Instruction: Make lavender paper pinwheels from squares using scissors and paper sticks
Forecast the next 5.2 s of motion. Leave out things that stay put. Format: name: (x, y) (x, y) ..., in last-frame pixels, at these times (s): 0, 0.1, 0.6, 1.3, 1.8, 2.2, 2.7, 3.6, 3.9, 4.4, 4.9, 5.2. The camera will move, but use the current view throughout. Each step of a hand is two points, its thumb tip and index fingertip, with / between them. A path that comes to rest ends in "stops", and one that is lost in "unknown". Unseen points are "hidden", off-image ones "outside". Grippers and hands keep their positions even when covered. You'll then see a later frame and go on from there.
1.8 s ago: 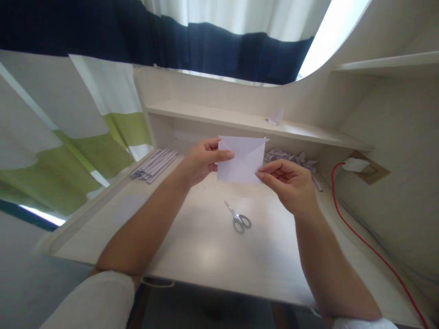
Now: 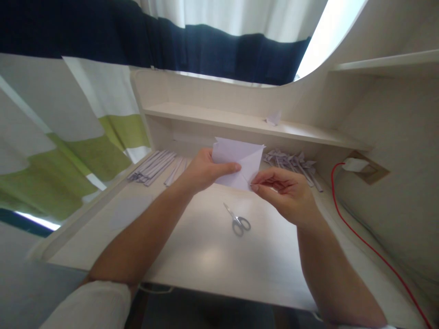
creased lavender paper square: (237, 164) (237, 165) (238, 165) (239, 165) (239, 165) (238, 165) (236, 163) (205, 139) (196, 135) (205, 141) stops
black-handled scissors: (237, 220) (237, 220) (237, 220) (237, 220) (237, 220) (237, 220) (237, 220) (234, 195) (249, 183) (251, 191) stops
left hand: (242, 168)/(238, 163) (242, 169)/(238, 162) (244, 168)/(240, 163) (244, 169)/(240, 165) (244, 168)/(240, 164) (243, 168)/(240, 164) (240, 167)/(237, 162) (210, 141)/(213, 133) (201, 135)/(203, 123) (211, 142)/(211, 134) stops
right hand: (254, 188)/(254, 185) (254, 188)/(254, 185) (255, 188)/(255, 185) (254, 189)/(254, 185) (254, 188)/(258, 184) (257, 186)/(260, 183) (254, 188)/(259, 183) (236, 207)/(236, 205) (239, 196)/(249, 191) (241, 204)/(254, 199) stops

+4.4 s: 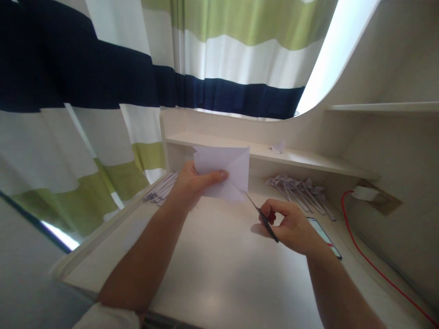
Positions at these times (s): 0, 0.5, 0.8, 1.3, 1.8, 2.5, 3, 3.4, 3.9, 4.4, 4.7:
creased lavender paper square: (223, 172) (223, 172) (223, 172) (222, 171) (222, 171) (245, 214) (247, 209) (252, 223) (230, 242) (233, 251) (227, 248)
black-handled scissors: (263, 218) (262, 217) (262, 217) (263, 217) (263, 217) (275, 200) (273, 206) (255, 258) (247, 268) stops
left hand: (229, 174)/(227, 166) (230, 173)/(227, 164) (229, 174)/(227, 164) (229, 173)/(226, 165) (229, 172)/(226, 164) (246, 218)/(245, 217) (250, 211)/(247, 214) (251, 226)/(250, 226) (232, 241)/(229, 242) (234, 249)/(231, 247) (231, 244)/(225, 246)
right hand: (253, 230)/(265, 225) (253, 230)/(265, 227) (253, 229)/(267, 227) (253, 229)/(269, 227) (253, 228)/(273, 226) (262, 211)/(265, 207) (261, 220)/(270, 221) (261, 271)/(263, 266) (257, 265)/(255, 268) (241, 244)/(245, 246) (250, 241)/(248, 230)

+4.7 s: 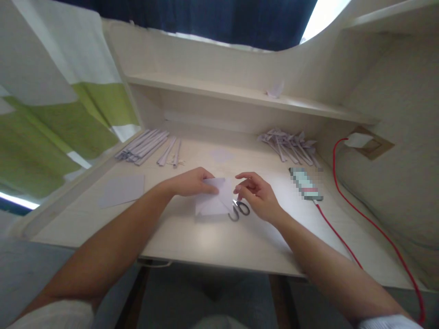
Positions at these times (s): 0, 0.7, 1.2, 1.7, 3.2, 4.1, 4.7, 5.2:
creased lavender paper square: (214, 197) (213, 195) (215, 198) (222, 182) (224, 186) stops
left hand: (218, 193)/(213, 196) (218, 193)/(214, 194) (219, 196)/(215, 197) (224, 176)/(223, 175) (227, 186)/(223, 185) stops
right hand: (238, 188)/(236, 179) (237, 209)/(230, 205) (234, 210)/(230, 209) (238, 199)/(238, 195) (236, 204)/(234, 202) (237, 203)/(234, 199) stops

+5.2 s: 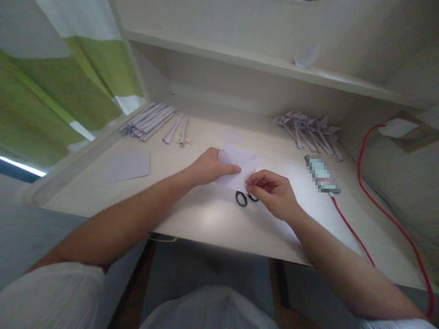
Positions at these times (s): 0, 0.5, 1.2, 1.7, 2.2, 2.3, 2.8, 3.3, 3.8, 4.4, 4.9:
creased lavender paper square: (237, 170) (237, 170) (234, 163) (250, 107) (234, 80) (234, 77) (243, 102) (249, 109) (249, 110) (236, 115) (237, 165)
black-handled scissors: (244, 195) (244, 195) (244, 195) (246, 188) (253, 184) (253, 183) (275, 163) (267, 168) (266, 169) (258, 178) (252, 188)
left hand: (239, 171)/(233, 170) (239, 170)/(235, 169) (237, 166)/(231, 165) (257, 107)/(254, 101) (243, 74)/(237, 73) (242, 73)/(238, 72) (250, 104)/(245, 104) (254, 109)/(249, 109) (253, 111)/(249, 111) (239, 119)/(234, 117) (238, 166)/(233, 165)
right hand: (249, 188)/(248, 183) (250, 186)/(248, 183) (255, 177)/(258, 172) (250, 196)/(255, 191) (258, 190)/(258, 192) (258, 189)/(260, 191) (259, 174)/(266, 171) (254, 176)/(265, 177) (254, 177)/(267, 179) (255, 191)/(264, 184) (253, 183)/(255, 185)

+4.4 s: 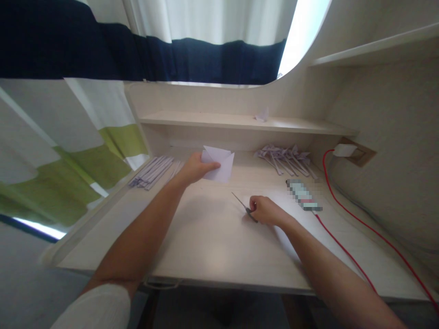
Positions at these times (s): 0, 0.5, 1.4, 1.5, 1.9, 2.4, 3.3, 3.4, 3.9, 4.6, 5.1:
creased lavender paper square: (217, 164) (225, 200) (222, 221) (221, 219) (220, 214) (221, 211) (203, 203) (192, 207) (177, 213) (178, 211) (194, 194)
black-handled scissors: (246, 208) (242, 219) stops
small thin pin stick: hidden hidden hidden hidden hidden hidden hidden hidden hidden (183, 184) (207, 180)
left hand: (219, 167)/(217, 165) (226, 201)/(222, 200) (223, 214)/(223, 217) (223, 213)/(223, 215) (222, 207)/(220, 210) (221, 206)/(220, 209) (203, 199)/(203, 202) (195, 201)/(195, 205) (180, 205)/(179, 209) (181, 204)/(181, 207) (193, 189)/(194, 191)
right hand: (246, 221)/(252, 213) (241, 214)/(243, 215) (236, 213)/(235, 211) (236, 213)/(235, 211) (235, 208)/(236, 212) (235, 205)/(234, 207) (213, 186)/(216, 190) (205, 181)/(205, 183) (184, 181)/(182, 179) (177, 181)/(178, 178) (209, 182)/(204, 179)

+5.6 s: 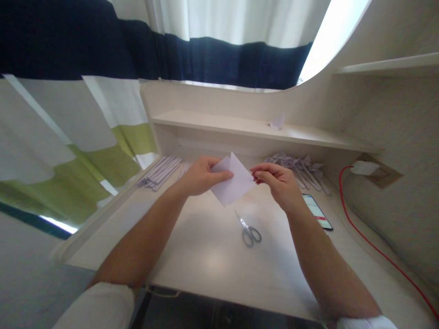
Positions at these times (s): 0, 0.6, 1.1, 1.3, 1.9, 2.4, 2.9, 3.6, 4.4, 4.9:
creased lavender paper square: (232, 179) (239, 198) (236, 203) (234, 203) (230, 206) (232, 206) (233, 206) stops
small thin pin stick: (254, 178) (265, 183) (262, 186) (261, 186) (256, 188) (247, 182) (248, 180) (248, 181) (251, 180) (251, 178)
left hand: (234, 175)/(233, 174) (243, 194)/(240, 199) (242, 195)/(232, 200) (240, 195)/(231, 200) (237, 198)/(228, 202) (238, 197)/(231, 203) (239, 197)/(232, 202) (239, 197)/(231, 203) (240, 198)/(229, 202) (239, 198)/(233, 203)
right hand: (258, 174)/(252, 171) (253, 185)/(252, 181) (248, 186)/(249, 187) (248, 188)/(249, 187) (247, 193)/(248, 192) (246, 191)/(244, 188) (248, 189)/(244, 187) (249, 190)/(245, 189) (251, 188)/(247, 189) (253, 187)/(250, 188)

